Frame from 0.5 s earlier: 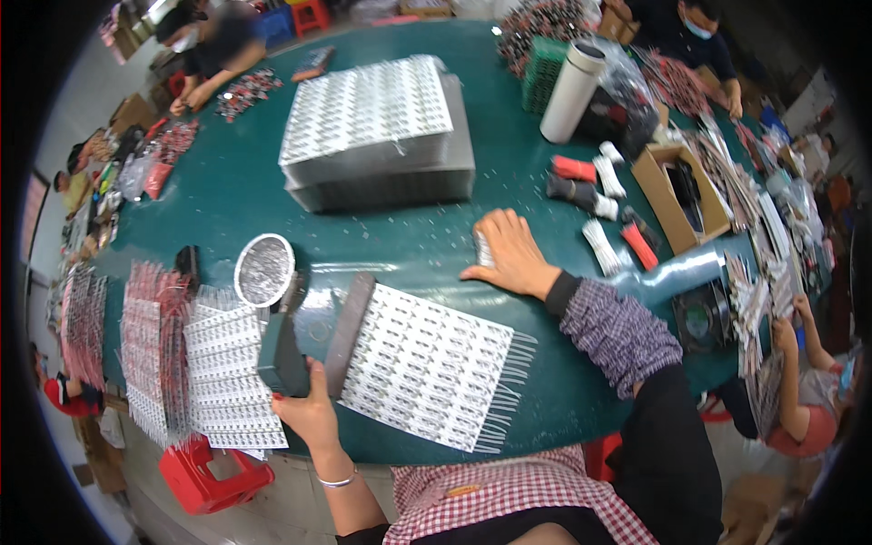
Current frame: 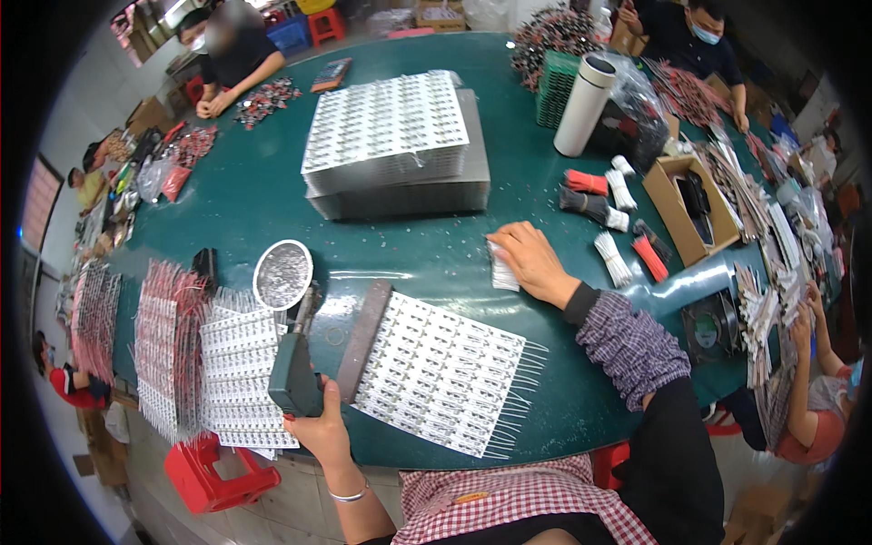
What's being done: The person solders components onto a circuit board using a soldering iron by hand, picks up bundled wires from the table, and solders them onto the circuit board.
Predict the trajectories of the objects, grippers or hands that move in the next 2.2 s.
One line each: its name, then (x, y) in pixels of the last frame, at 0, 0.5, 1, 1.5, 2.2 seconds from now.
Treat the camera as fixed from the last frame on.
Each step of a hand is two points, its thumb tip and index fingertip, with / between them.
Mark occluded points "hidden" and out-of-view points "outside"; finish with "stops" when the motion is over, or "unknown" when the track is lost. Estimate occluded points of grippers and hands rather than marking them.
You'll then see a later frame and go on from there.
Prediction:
dark green soldering gun: (296, 365) (293, 373) (304, 379) (330, 379) (370, 383)
short white wire: hidden (494, 236) (502, 232) (448, 303) (440, 308)
left hand: (330, 383)/(304, 368) (331, 389)/(304, 375) (343, 395)/(314, 379) (366, 400)/(340, 379) (396, 403)/(374, 381)
right hand: (497, 258)/(493, 236) (503, 236)/(494, 234) (511, 238)/(511, 235) (459, 302)/(454, 296) (466, 317)/(453, 311)

